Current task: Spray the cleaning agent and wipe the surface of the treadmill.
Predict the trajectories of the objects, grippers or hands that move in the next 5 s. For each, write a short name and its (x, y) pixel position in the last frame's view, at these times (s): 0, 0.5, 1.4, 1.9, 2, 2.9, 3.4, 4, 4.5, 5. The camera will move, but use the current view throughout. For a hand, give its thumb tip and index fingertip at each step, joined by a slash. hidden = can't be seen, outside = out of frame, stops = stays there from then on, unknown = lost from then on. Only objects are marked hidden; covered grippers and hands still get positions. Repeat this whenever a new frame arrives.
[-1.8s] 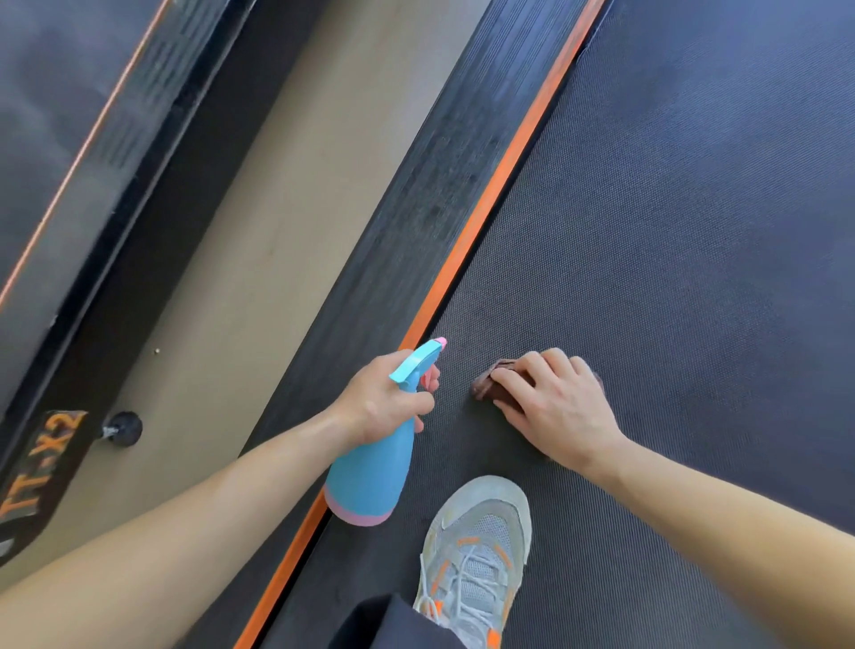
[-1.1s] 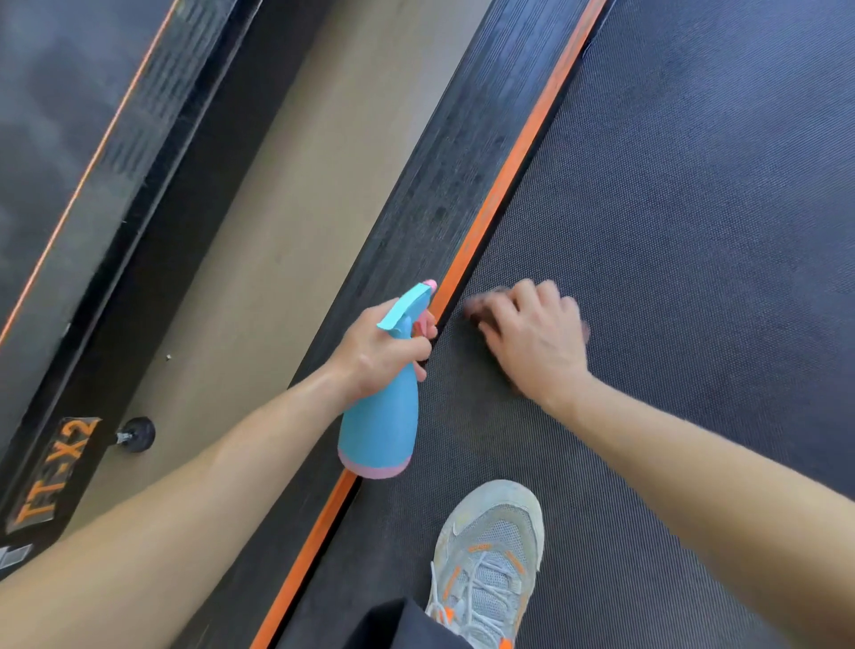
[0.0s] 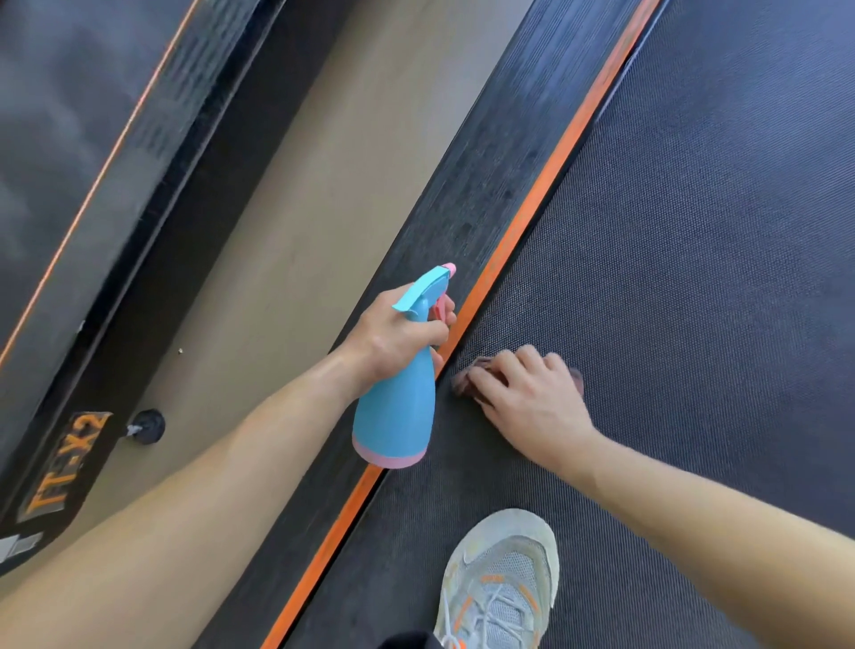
blue spray bottle with pink trim: (402, 377) (413, 382) (425, 388) (444, 384) (448, 383) (657, 464) (698, 501) (690, 590) outside (722, 624)
brown cleaning cloth: (497, 380) (512, 333) (543, 287) (588, 299) (602, 299) (838, 505) (836, 508) outside outside outside
left hand: (437, 335)/(457, 297) (452, 338)/(473, 310) (476, 349)/(486, 322) (496, 347)/(502, 327) (500, 346)/(508, 324) (749, 472)/(750, 452) (795, 515)/(808, 504) (777, 607)/(794, 605) outside outside
right hand: (485, 386)/(491, 370) (503, 339)/(514, 324) (530, 287)/(545, 271) (577, 296)/(590, 278) (594, 299)/(611, 281) (822, 495)/(853, 502) (813, 501)/(851, 492) outside/(812, 647) outside outside

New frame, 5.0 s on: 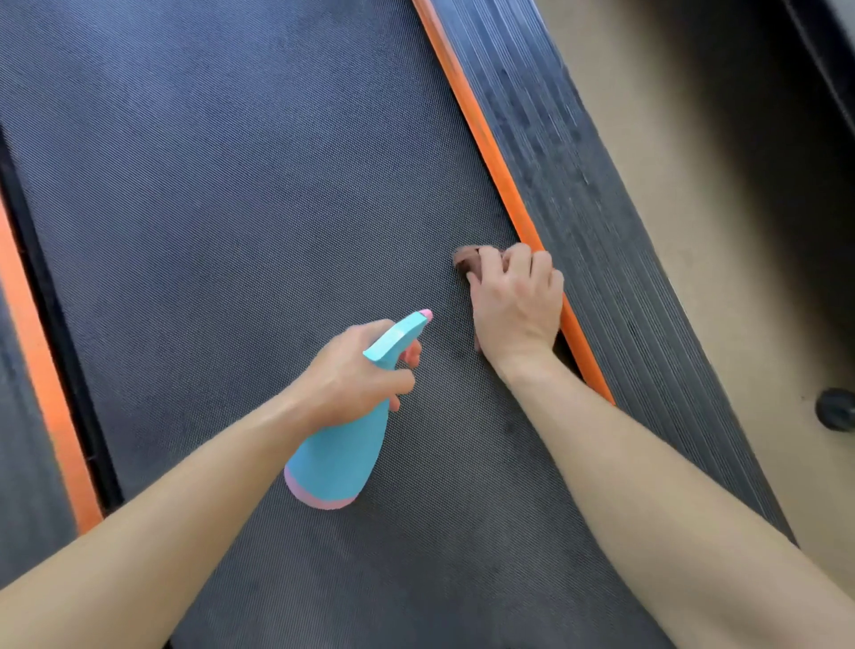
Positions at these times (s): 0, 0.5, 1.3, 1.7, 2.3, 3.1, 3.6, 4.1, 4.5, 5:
blue spray bottle with pink trim: (351, 420) (342, 427) (332, 435) (325, 438) (310, 442) (350, 437) (306, 494) (285, 518) (258, 508) (241, 470)
brown cleaning cloth: (484, 274) (503, 284) (476, 400) (458, 320) (436, 356) (501, 344) (433, 448) (435, 420) (430, 318) (386, 324)
left hand: (410, 386)/(418, 368) (395, 387)/(408, 369) (387, 397)/(398, 382) (378, 396)/(388, 383) (361, 400)/(371, 384) (403, 397)/(411, 384) (355, 451)/(366, 434) (344, 460)/(333, 457) (308, 453)/(312, 436) (279, 418)/(281, 394)
right hand: (477, 276)/(495, 265) (496, 281)/(515, 276) (468, 404)/(479, 385) (448, 320)/(463, 304) (427, 357)/(442, 337) (493, 340)/(510, 326) (423, 458)/(434, 430) (429, 427)/(442, 401) (419, 314)/(436, 292) (374, 323)/(390, 304)

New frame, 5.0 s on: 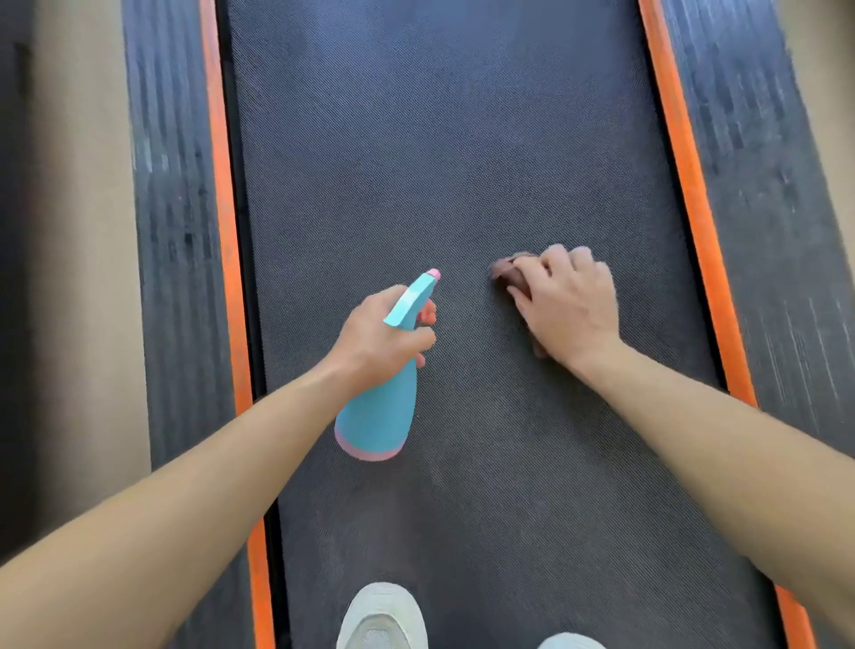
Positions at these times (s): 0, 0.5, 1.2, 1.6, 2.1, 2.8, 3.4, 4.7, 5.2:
blue spray bottle with pink trim: (385, 377) (383, 368) (365, 363) (364, 377) (345, 396) (337, 503) (321, 460) (321, 442) (312, 423)
brown cleaning cloth: (526, 284) (509, 318) (475, 270) (467, 312) (457, 396) (495, 371) (447, 344) (425, 375) (417, 369)
left hand: (427, 340)/(429, 321) (426, 333)/(430, 316) (402, 323)/(406, 288) (399, 353)/(406, 313) (380, 353)/(384, 314) (381, 463)/(380, 455) (349, 416)/(362, 368) (342, 395)/(350, 344) (332, 377)/(334, 312)
right hand: (516, 280)/(535, 266) (495, 313)/(515, 301) (463, 269)/(484, 252) (454, 315)/(472, 298) (449, 406)/(460, 388) (485, 375)/(501, 353) (440, 356)/(449, 338) (414, 386)/(419, 361) (406, 379)/(411, 356)

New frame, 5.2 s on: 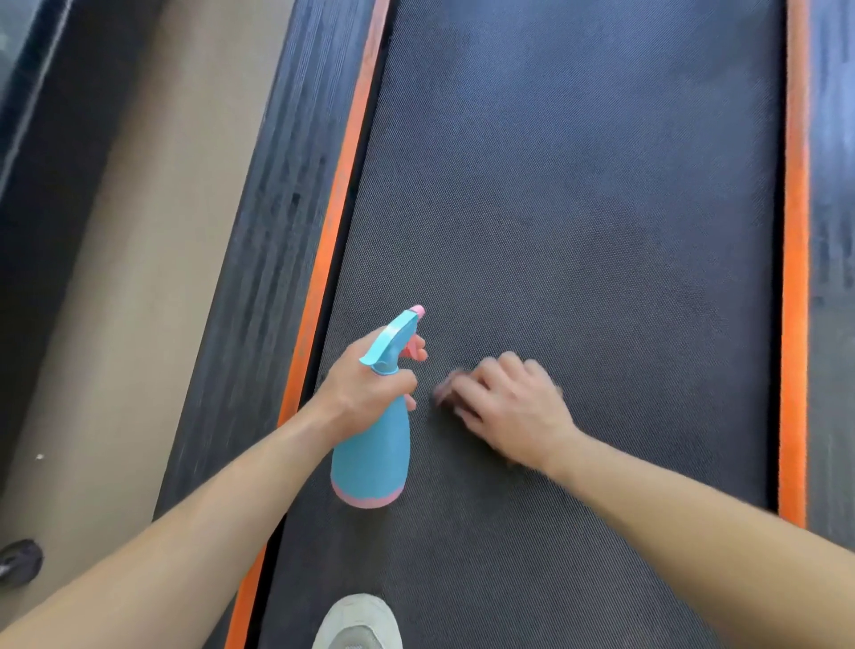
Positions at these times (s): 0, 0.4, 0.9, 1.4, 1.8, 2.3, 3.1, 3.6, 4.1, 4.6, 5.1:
blue spray bottle with pink trim: (377, 418) (345, 422) (323, 466) (316, 488) (271, 540) (231, 535) (231, 491) (252, 495) (267, 472) stops
brown cleaning cloth: (474, 395) (458, 423) (440, 388) (433, 407) (439, 375) (374, 323) (343, 411) (385, 474) (382, 436) (391, 293) (369, 400)
left hand: (410, 379)/(429, 317) (375, 378)/(400, 325) (353, 419)/(373, 368) (346, 439)/(355, 412) (314, 483)/(319, 451) (274, 472)/(286, 437) (270, 431)/(273, 411) (294, 433)/(292, 419) (304, 416)/(304, 402) (305, 420)/(311, 388) (301, 415)/(306, 386)
right hand: (461, 401)/(472, 380) (447, 417)/(460, 407) (425, 393)/(441, 380) (424, 411)/(439, 388) (430, 375)/(447, 352) (362, 325)/(383, 309) (337, 421)/(347, 402) (377, 487)/(381, 463) (370, 445)/(378, 423) (378, 290)/(395, 269) (356, 412)/(369, 391)

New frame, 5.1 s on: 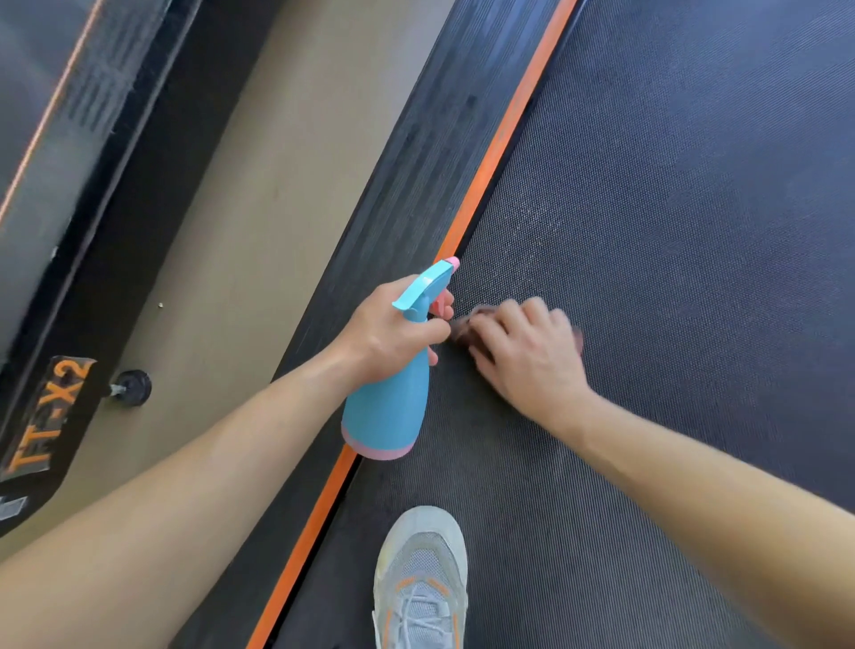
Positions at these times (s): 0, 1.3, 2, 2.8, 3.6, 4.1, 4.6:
blue spray bottle with pink trim: (394, 369) (403, 364) (405, 358) (399, 345) (397, 363) (397, 369) (404, 358)
brown cleaning cloth: (493, 332) (552, 241) (538, 249) (495, 305) (512, 263) (508, 266) (503, 314)
left hand: (440, 325)/(446, 299) (453, 318)/(455, 299) (454, 310)/(458, 288) (441, 301)/(448, 270) (442, 317)/(447, 298) (447, 322)/(448, 293) (454, 314)/(456, 282)
right hand: (478, 340)/(493, 324) (562, 246)/(560, 220) (503, 281)/(543, 229) (470, 313)/(498, 293) (489, 286)/(492, 234) (498, 292)/(503, 240) (494, 329)/(496, 285)

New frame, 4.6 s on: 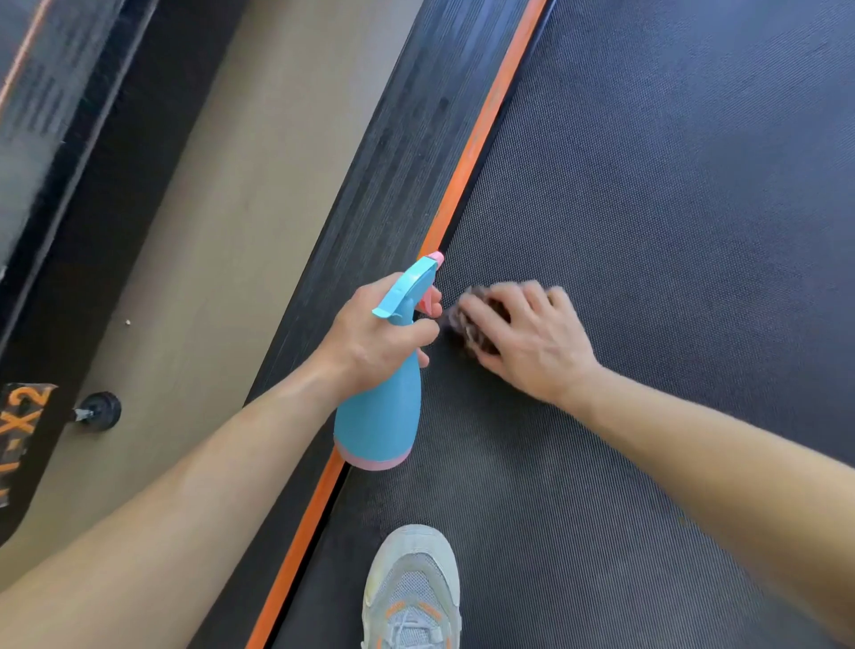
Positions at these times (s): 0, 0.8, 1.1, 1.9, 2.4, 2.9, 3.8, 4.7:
blue spray bottle with pink trim: (385, 373) (404, 365) (404, 398) (426, 376) (494, 474) (521, 491) (669, 626) outside
brown cleaning cloth: (486, 321) (530, 270) (531, 297) (531, 298) (602, 424) (611, 427) (825, 616) (776, 648)
left hand: (435, 326)/(436, 291) (452, 317)/(464, 278) (461, 350)/(464, 312) (475, 336)/(489, 313) (564, 459)/(570, 427) (581, 465)/(599, 449) (763, 637)/(769, 627) outside
right hand: (477, 337)/(478, 292) (519, 296)/(543, 256) (517, 321)/(541, 284) (517, 318)/(541, 284) (580, 444)/(611, 410) (576, 445)/(608, 407) (792, 621)/(853, 613) outside/(797, 645)

